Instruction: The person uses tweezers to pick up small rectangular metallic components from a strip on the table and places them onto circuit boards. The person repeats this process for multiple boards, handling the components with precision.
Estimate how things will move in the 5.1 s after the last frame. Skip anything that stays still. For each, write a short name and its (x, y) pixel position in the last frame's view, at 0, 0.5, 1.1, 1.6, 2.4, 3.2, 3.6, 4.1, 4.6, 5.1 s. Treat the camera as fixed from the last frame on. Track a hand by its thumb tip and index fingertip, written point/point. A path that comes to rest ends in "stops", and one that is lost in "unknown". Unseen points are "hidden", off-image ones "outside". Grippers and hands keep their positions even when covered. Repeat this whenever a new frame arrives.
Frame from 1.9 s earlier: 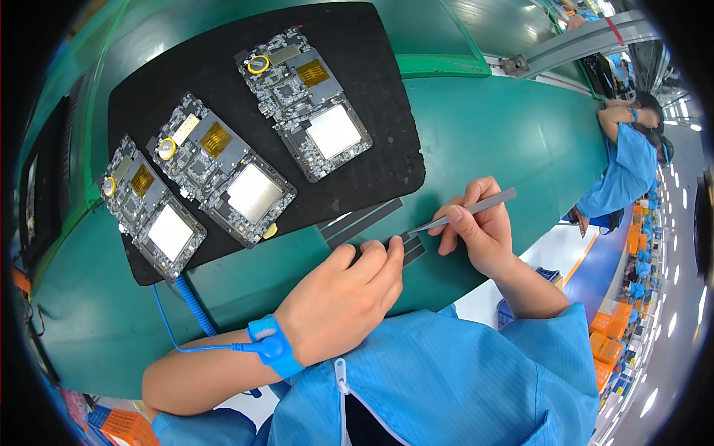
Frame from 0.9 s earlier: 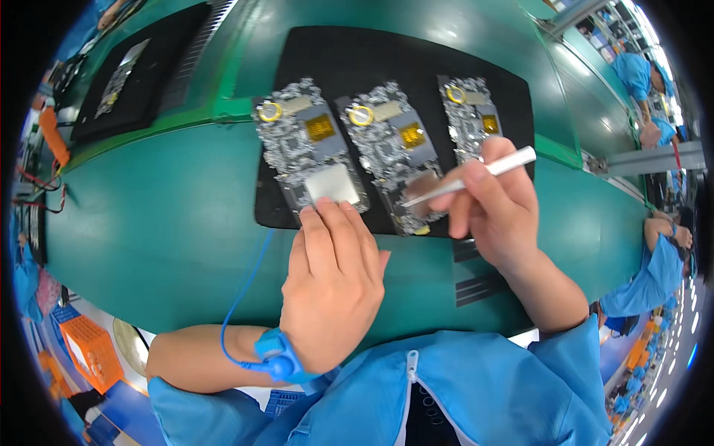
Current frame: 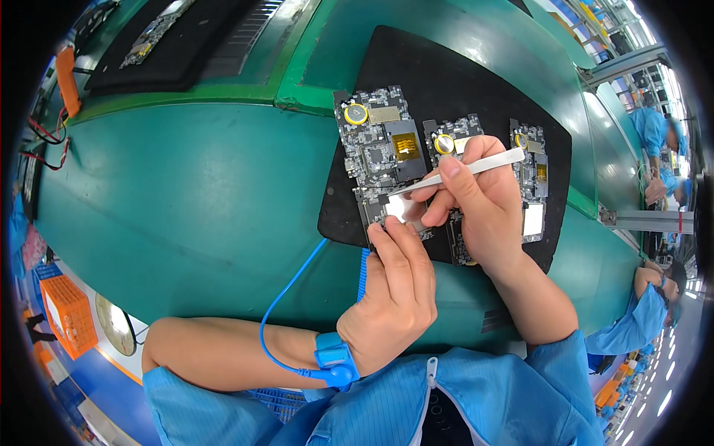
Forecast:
metal tweezers: (459, 173) (458, 173) (465, 197) (456, 212) (556, 299) (546, 301) (546, 300) (548, 304) (573, 232) (596, 242)
black foam tray: (457, 151) (457, 151) (457, 151) (457, 151) (457, 151) (457, 151) (457, 151) (457, 151) (457, 151) (388, 192)
circuit board with silver shield: (384, 162) (384, 162) (384, 162) (384, 162) (384, 162) (384, 162) (384, 162) (384, 162) (384, 162) (225, 230)
circuit board with silver shield and yellow tab: (457, 154) (457, 154) (457, 154) (457, 154) (457, 154) (457, 154) (457, 154) (457, 154) (457, 154) (373, 271)
circuit board with silver shield: (530, 178) (530, 178) (530, 178) (530, 178) (530, 178) (530, 178) (530, 178) (530, 178) (530, 178) (495, 196)
left hand: (413, 264)/(400, 229) (410, 258)/(401, 228) (409, 291)/(400, 247) (409, 284)/(398, 242) (467, 343)/(492, 321) (468, 337)/(490, 318) (474, 335)/(488, 318) (470, 335)/(493, 317) (302, 189)/(265, 161) (187, 307)/(167, 233)
right hand: (453, 158)/(461, 159) (453, 159)/(461, 162) (448, 196)/(464, 186) (428, 212)/(450, 207) (561, 290)/(565, 288) (546, 295)/(551, 295) (546, 295)/(551, 294) (556, 296)/(554, 295) (565, 226)/(568, 216) (565, 235)/(586, 233)

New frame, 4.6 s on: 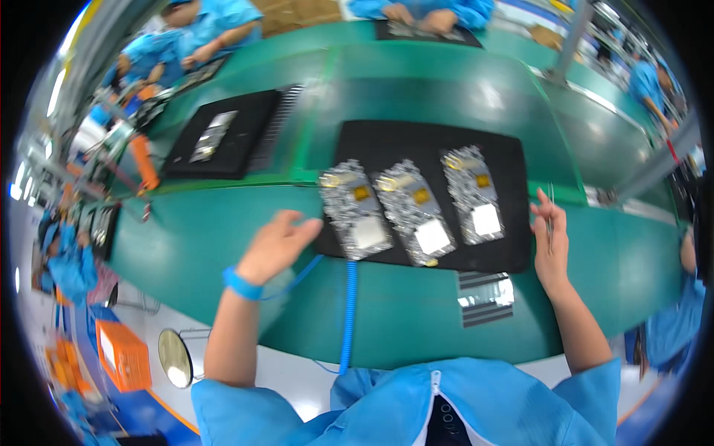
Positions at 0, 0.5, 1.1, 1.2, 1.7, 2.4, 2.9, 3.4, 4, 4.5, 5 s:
metal tweezers: (550, 221) (524, 209) (260, 277) (295, 275) (377, 270) (580, 243) hidden hidden (546, 255) (515, 269) (516, 267)
black foam tray: (426, 195) (355, 220) (218, 272) (235, 260) (218, 267) stops
circuit board with silver shield: (354, 209) (273, 248) (171, 278) (180, 262) (178, 251) (174, 262) stops
circuit board with silver shield and yellow tab: (414, 212) (332, 248) (188, 288) (202, 276) (196, 264) stops
circuit board with silver shield: (472, 194) (407, 203) (227, 264) (240, 255) (233, 260) (226, 260) (226, 251) (225, 268) stops
small dark rectangular pad: hidden hidden (241, 236) (270, 226) (351, 206) (541, 170) hidden hidden hidden hidden (526, 226)
left hand: (314, 227)/(298, 217) (246, 281)/(240, 250) (168, 279)/(164, 279) (183, 269)/(172, 268) (182, 262)/(175, 253) (211, 269)/(204, 264) (234, 275)/(213, 254) (408, 263)/(419, 236) (508, 333)/(517, 315) (524, 289)/(527, 324) (522, 306)/(506, 327)
right hand: (540, 218)/(540, 209) (494, 216)/(506, 205) (265, 291)/(261, 286) (298, 285)/(294, 282) (369, 280)/(368, 284) (542, 293)/(581, 250) unknown

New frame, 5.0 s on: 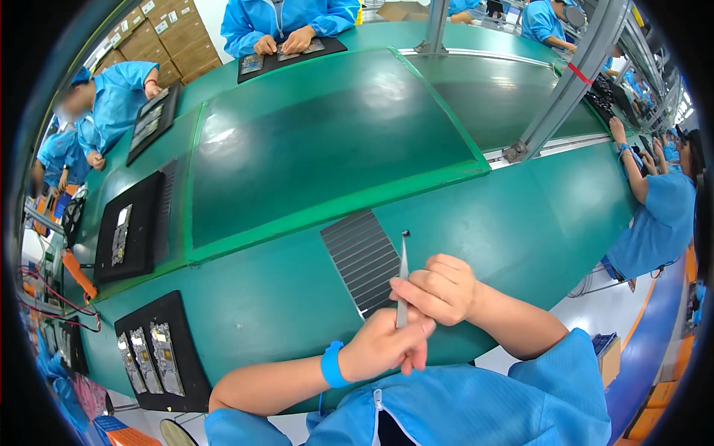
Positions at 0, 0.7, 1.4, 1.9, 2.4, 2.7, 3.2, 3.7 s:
metal tweezers: (403, 284) (439, 215) (451, 211) (456, 211) (461, 207) (459, 210) (451, 217) (449, 221)
black foam tray: (160, 355) (160, 355) (160, 355) (160, 355) (160, 355) (160, 355) (157, 358) (146, 365)
circuit board with silver shield: (166, 358) (166, 358) (166, 358) (166, 358) (166, 358) (166, 358) (163, 358) (152, 366)
small dark rectangular pad: (406, 233) (414, 226) (421, 221) (423, 222) (434, 213) (437, 217) (423, 229) (421, 236)
left hand: (426, 321)/(418, 347) (427, 335)/(429, 290) (429, 323)/(434, 288) (422, 330)/(439, 306) (420, 320)/(431, 287) (279, 265)/(222, 241) (196, 345)/(175, 335) (185, 336)/(162, 323)
right hand: (405, 292)/(396, 283) (457, 211)/(449, 204) (460, 196)/(456, 201) (466, 198)/(462, 202) (471, 193)/(466, 196) (471, 194)/(466, 203) (460, 201)/(456, 209) (458, 204)/(454, 212)

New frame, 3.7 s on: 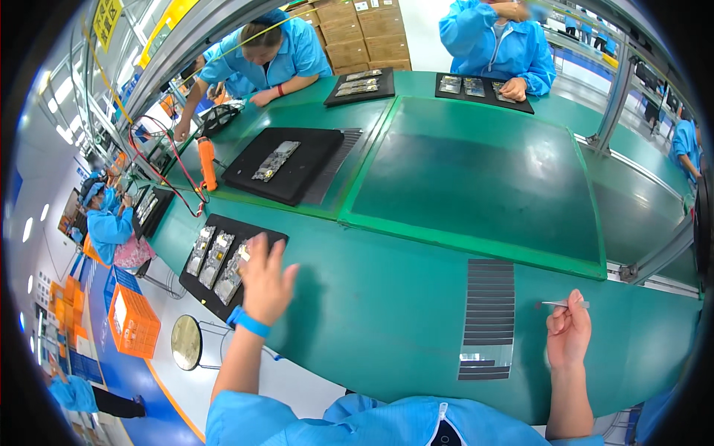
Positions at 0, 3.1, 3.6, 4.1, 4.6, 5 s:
metal tweezers: (564, 303) (582, 297) (584, 299) (595, 298) stops
black foam tray: (484, 91) (484, 91) (484, 91) (484, 91) (485, 156) (490, 173)
circuit board with silver shield: hidden hidden (484, 70) (484, 70) (451, 136) (445, 157)
circuit board with silver shield: hidden hidden (502, 75) (502, 75) (480, 143) (478, 162)
circuit board with silver shield: hidden hidden (529, 84) (529, 84) (522, 160) (526, 177)
small dark rectangular pad: (539, 304) hidden (554, 296) (570, 293) (571, 288) (576, 289)
right hand: (578, 293)/(571, 298) (596, 292)/(590, 291) (595, 290)/(592, 287) (608, 290)/(604, 287) stops

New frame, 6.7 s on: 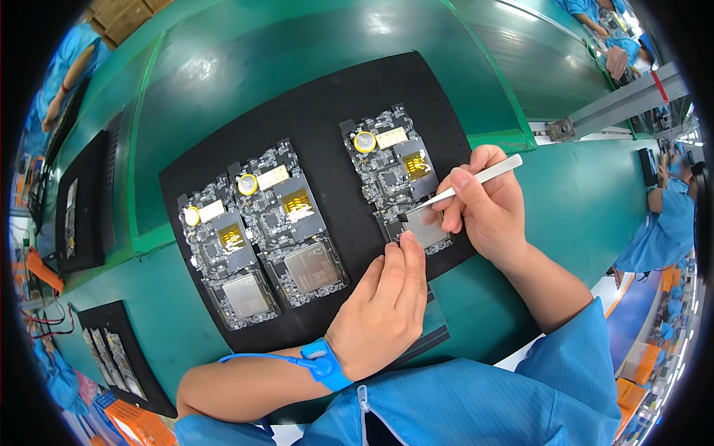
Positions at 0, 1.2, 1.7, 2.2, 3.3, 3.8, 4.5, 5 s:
metal tweezers: (465, 184) (471, 197) (469, 223) (473, 222) (478, 325) (477, 323) (417, 238) (356, 228)
small dark rectangular pad: hidden hidden hidden hidden (416, 336) (417, 336) (346, 269) (296, 257)
left hand: (401, 294)/(413, 253) (406, 294)/(422, 251) (404, 298)/(414, 257) (406, 291)/(419, 251) (389, 381)/(405, 356) (388, 380)/(406, 354) (338, 341)/(326, 301) (332, 315)/(315, 283)
right hand: (461, 171)/(469, 169) (465, 190)/(479, 180) (452, 221)/(473, 215) (456, 215)/(476, 213) (466, 325)/(482, 315) (467, 324)/(483, 311) (421, 226)/(429, 216) (347, 215)/(364, 210)

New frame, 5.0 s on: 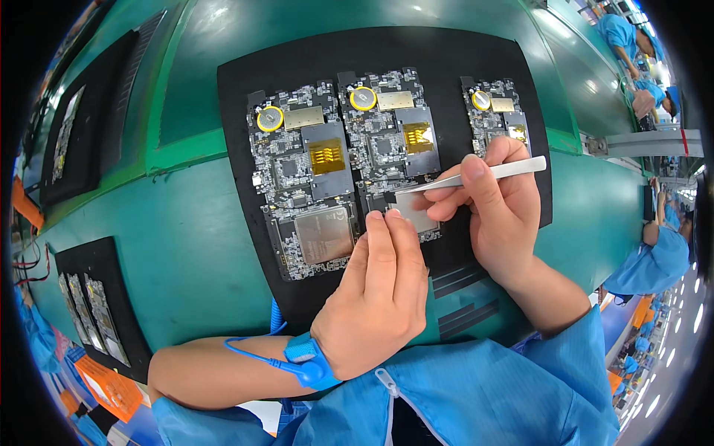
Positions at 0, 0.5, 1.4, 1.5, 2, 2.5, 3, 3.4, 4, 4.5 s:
metal tweezers: (473, 176) (473, 175) (474, 177) (472, 176) (471, 173) (477, 207) (484, 209) (525, 283) (523, 292) (550, 278)
small dark rectangular pad: hidden hidden hidden hidden hidden hidden hidden (471, 304) (469, 303) (495, 291)
left hand: (403, 270)/(400, 230) (403, 270)/(400, 230) (405, 272)/(401, 231) (405, 272)/(401, 231) (406, 266)/(402, 232) (400, 274)/(401, 233) (402, 275)/(402, 236) (424, 340)/(443, 314) (432, 346)/(449, 322) (426, 345)/(448, 313)
right hand: (473, 161)/(480, 162) (475, 157)/(477, 164) (477, 161)/(486, 162) (473, 160)/(481, 161) (470, 156)/(477, 161) (454, 203)/(474, 202) (467, 202)/(490, 192) (525, 275)/(534, 269) (520, 291)/(530, 283) (555, 265)/(559, 260)

